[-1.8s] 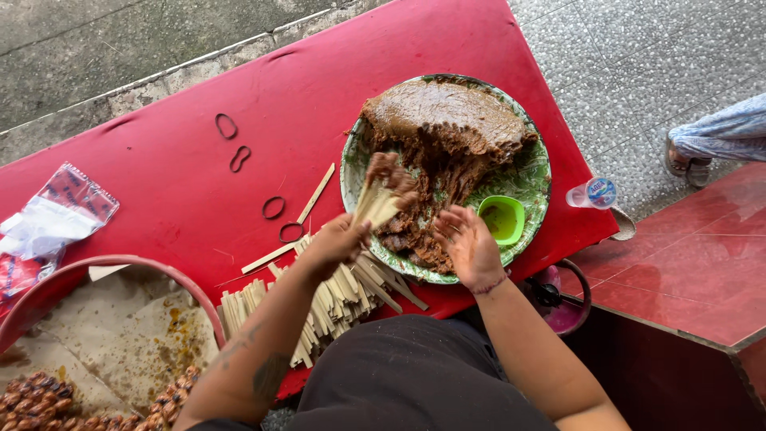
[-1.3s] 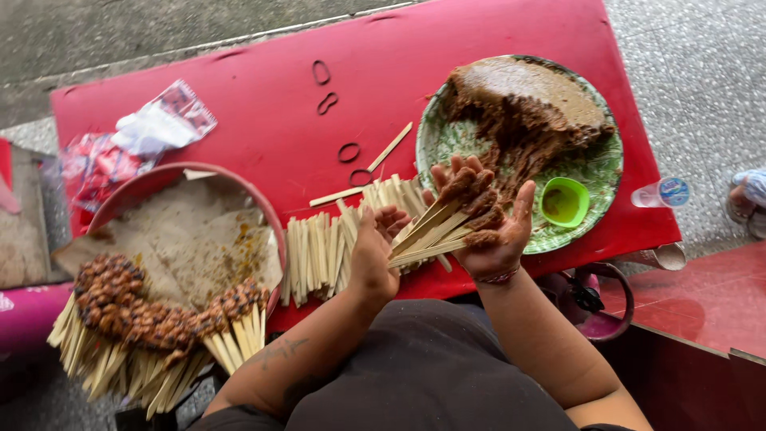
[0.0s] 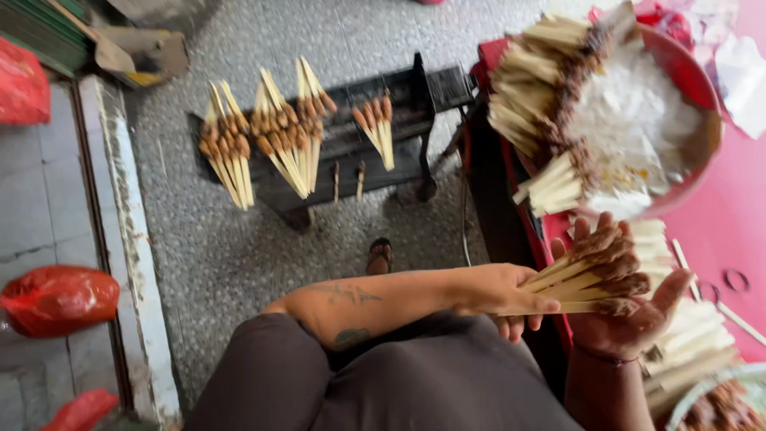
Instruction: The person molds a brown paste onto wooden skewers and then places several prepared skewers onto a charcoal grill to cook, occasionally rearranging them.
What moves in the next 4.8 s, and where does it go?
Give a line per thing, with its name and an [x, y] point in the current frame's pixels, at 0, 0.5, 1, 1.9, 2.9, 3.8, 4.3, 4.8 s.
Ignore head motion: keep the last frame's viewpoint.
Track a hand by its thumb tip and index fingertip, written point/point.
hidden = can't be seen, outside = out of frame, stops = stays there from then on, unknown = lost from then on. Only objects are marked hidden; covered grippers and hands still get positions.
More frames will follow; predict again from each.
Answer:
bunch of raw paste skewers: [583, 278] [518, 191] [547, 163] [508, 160] [383, 131] stops
small bunch of four satay skewers: [377, 127] [377, 127] [374, 130] [342, 142] [344, 151] stops
left hand: [557, 313]/[548, 317] [391, 179]/[380, 188] [389, 172]/[386, 171] [357, 174]/[367, 178] [408, 156]/[416, 159] [320, 212]/[316, 212] [318, 202]/[287, 197] [303, 196]/[294, 190]
right hand: [681, 281]/[619, 233] [606, 186]/[558, 157] [633, 143]/[575, 128] [585, 131]/[530, 121] [551, 164]/[512, 174] [526, 168]/[499, 176] [512, 168]/[490, 176] [514, 169]/[493, 176]

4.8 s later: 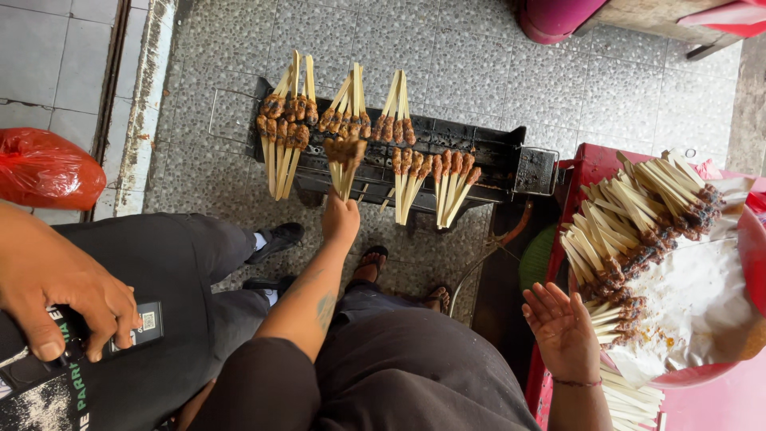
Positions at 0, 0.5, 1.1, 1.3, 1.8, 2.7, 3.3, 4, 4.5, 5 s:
left hand: [347, 206]/[339, 194] [347, 208]/[360, 201] [336, 211]/[346, 195] [315, 210]/[311, 199] [288, 198]/[257, 183] [287, 185]/[302, 180] [286, 198]/[279, 197] [419, 285]/[411, 272] outside outside/[604, 430]
right hand: [577, 301]/[550, 294] [564, 293]/[538, 287] [555, 290]/[531, 284] [556, 289]/[532, 284] [555, 288]/[533, 283] [550, 284]/[527, 279] [544, 294]/[523, 289] outside outside outside

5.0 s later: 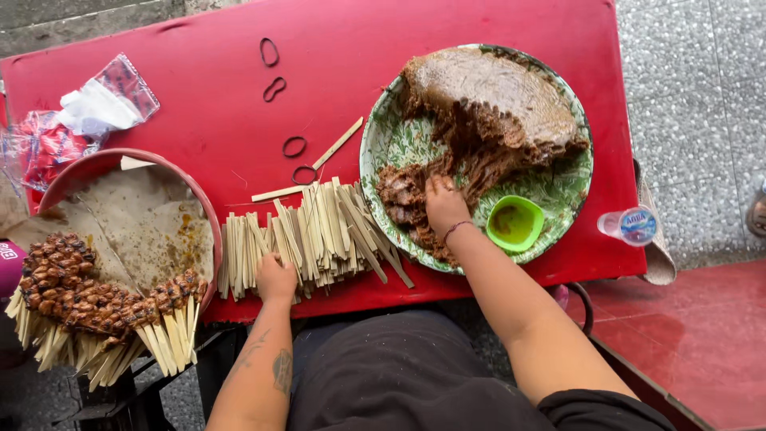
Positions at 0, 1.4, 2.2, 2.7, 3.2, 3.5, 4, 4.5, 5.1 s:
flat wooden skewer with brown paste: hidden [416, 247] [446, 236] [420, 192] [370, 162] stops
flat wooden skewer with brown paste: hidden hidden hidden hidden hidden hidden hidden [277, 214] [429, 225]
left hand: [289, 267]/[283, 264] [427, 245]/[433, 269] [442, 256]/[443, 275] [414, 213]/[419, 208] [333, 202]/[322, 183] [312, 251]/[301, 246] [303, 258]/[288, 249] [288, 235]/[288, 230] [429, 242]/[435, 258]
right hand: [428, 210]/[427, 188] [459, 171]/[447, 206] [504, 176]/[449, 188] [482, 229]/[501, 209] [434, 189]/[442, 172] [440, 208]/[439, 206] [450, 193]/[445, 182] [463, 185]/[467, 197] [475, 158]/[454, 196]

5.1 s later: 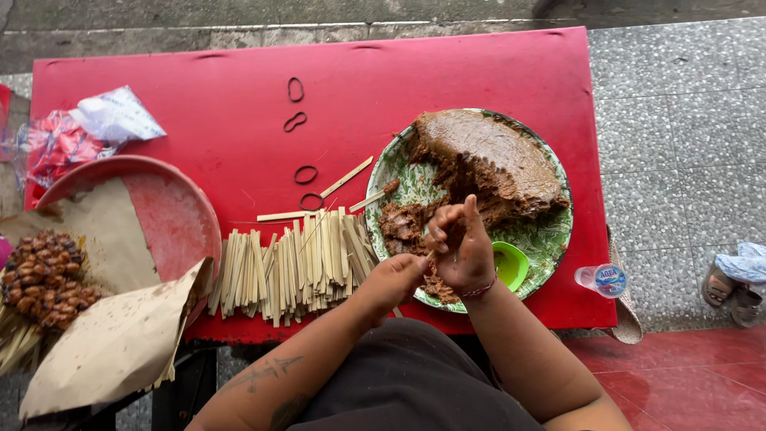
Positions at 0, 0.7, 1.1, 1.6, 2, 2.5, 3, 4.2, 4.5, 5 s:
flat wooden skewer with brown paste: [431, 255] [440, 248] [443, 263] [442, 244] [444, 243] [415, 217] [378, 192] stops
flat wooden skewer with brown paste: hidden hidden hidden hidden hidden hidden hidden hidden [300, 237] [431, 250]
left hand: [429, 270]/[432, 287] [436, 267]/[433, 290] [442, 278]/[441, 300] [433, 258]/[433, 276] [436, 258]/[436, 274] [411, 243]/[411, 236] [369, 206]/[368, 191] [317, 268]/[311, 261] [308, 261]/[309, 251] [418, 272]/[429, 282]
right hand: [477, 201]/[457, 231] [501, 208]/[461, 219] [498, 211]/[450, 216] [472, 214]/[466, 228] [477, 210]/[463, 221] [437, 251]/[440, 251] [429, 279]/[432, 274] [452, 254]/[457, 261] [463, 244]/[463, 258] [467, 197]/[452, 216]

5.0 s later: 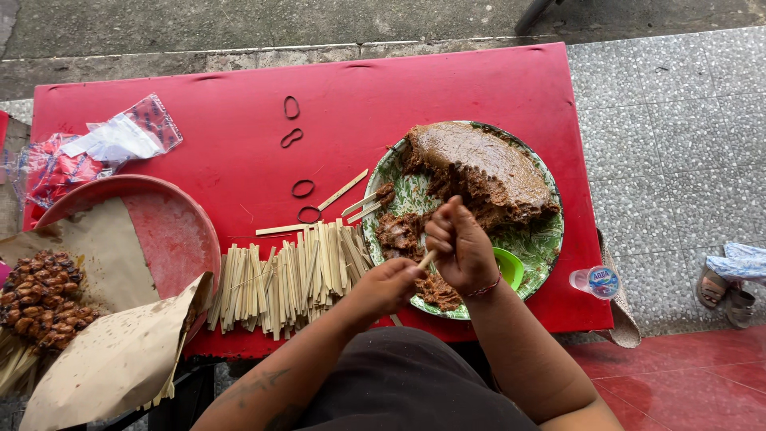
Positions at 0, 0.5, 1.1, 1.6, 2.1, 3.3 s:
flat wooden skewer with brown paste: [427, 259] [439, 264] [442, 265] [426, 233] [379, 211] [368, 215]
left hand: [415, 280]/[427, 290] [435, 282]/[437, 313] [443, 271]/[443, 297] [413, 255]/[418, 263] [374, 229]/[373, 218] [307, 279]/[304, 269]
right hand: [459, 206]/[446, 224] [484, 211]/[460, 243] [505, 213]/[462, 220] [469, 229]/[440, 243] [419, 300]/[426, 280] [427, 304]/[427, 300]

